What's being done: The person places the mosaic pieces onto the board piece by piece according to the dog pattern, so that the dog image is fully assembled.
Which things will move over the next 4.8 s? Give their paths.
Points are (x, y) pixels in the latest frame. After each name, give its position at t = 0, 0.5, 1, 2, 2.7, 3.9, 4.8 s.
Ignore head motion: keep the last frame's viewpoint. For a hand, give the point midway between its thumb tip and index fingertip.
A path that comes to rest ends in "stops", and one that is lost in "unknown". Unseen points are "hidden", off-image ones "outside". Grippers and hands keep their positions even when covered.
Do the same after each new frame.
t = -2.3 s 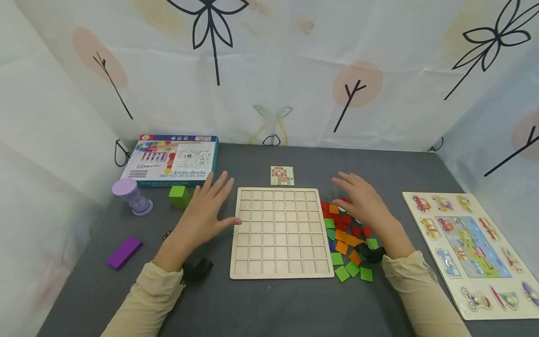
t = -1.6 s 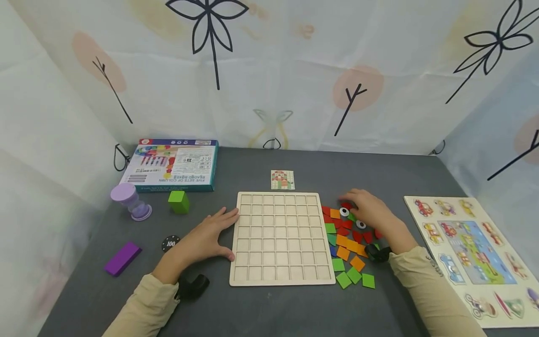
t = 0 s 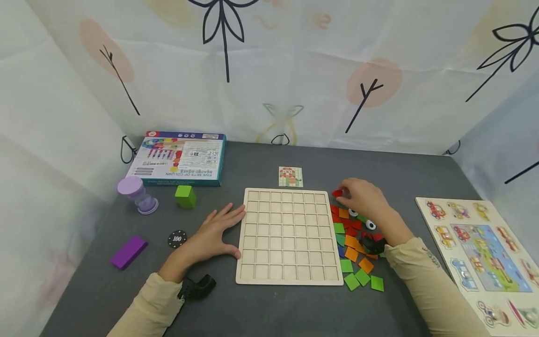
red quarter-circle tile: (338, 194) (271, 193) (264, 196) stops
orange square tile: (344, 213) (344, 213) (344, 213) (344, 213) (313, 197) (276, 196) (276, 196)
right hand: (333, 198) (269, 196) (260, 197) (336, 214) (305, 201) (269, 197) (357, 214)

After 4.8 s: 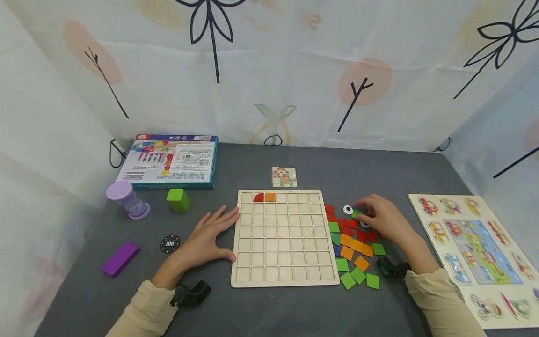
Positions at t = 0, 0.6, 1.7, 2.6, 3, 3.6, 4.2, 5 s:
red quarter-circle tile: (372, 209) (374, 208) (300, 196) (281, 196) stops
red quarter-circle tile: (329, 210) (329, 210) hidden hidden hidden (329, 207) (330, 206) (254, 202)
right hand: (352, 213) (361, 209) (294, 199) (272, 200) (298, 194) (323, 208) (325, 208) (252, 205)

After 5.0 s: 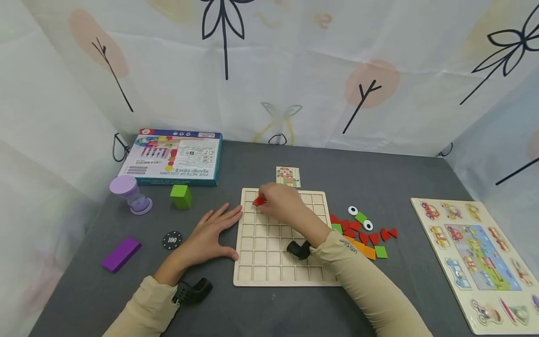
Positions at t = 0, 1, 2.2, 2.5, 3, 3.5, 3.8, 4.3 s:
green square tile: (337, 228) (337, 228) (337, 228) (337, 228) (338, 230) (339, 228) (316, 218) (254, 215)
right hand: (256, 204) (245, 208) (336, 237) (333, 234) (335, 235) (335, 233) (311, 222) (251, 216)

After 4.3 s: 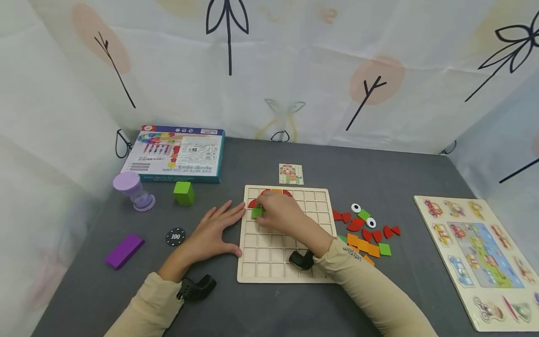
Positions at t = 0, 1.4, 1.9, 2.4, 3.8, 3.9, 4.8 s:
red quarter-circle tile: (346, 217) (346, 216) (345, 209) (279, 214) (251, 226) stops
right hand: (254, 213) (340, 219) (336, 213) (274, 219) (310, 211) (327, 210) (365, 214)

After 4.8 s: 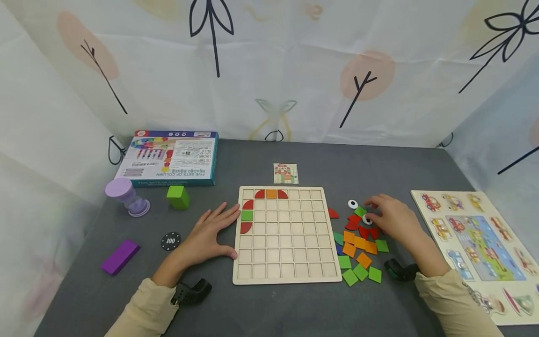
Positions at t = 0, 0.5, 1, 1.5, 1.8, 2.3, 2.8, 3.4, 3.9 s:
round white eye tile: (353, 204) (353, 203) (306, 196) (260, 203) stops
right hand: (361, 211) (348, 205) (297, 202) (254, 206) (252, 206) (303, 202) (363, 216) (388, 226) (391, 226)

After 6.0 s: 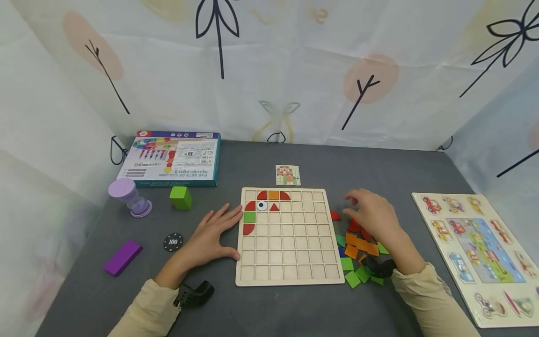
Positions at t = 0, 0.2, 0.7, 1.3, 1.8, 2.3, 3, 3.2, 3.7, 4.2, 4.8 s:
round white eye tile: (370, 219) (370, 218) (371, 216) (294, 202) (285, 206) (286, 206) (286, 206) (286, 206) (286, 206) (286, 206) hidden
red quarter-circle tile: (335, 216) (335, 216) (335, 216) (335, 216) (335, 216) (335, 216) (335, 212) (331, 203) (301, 203) (297, 206) (287, 213)
right hand: (339, 207) (361, 216) (363, 217) (287, 205) (283, 206) (343, 212) (327, 215) (322, 207) (294, 205) (289, 209) (278, 215)

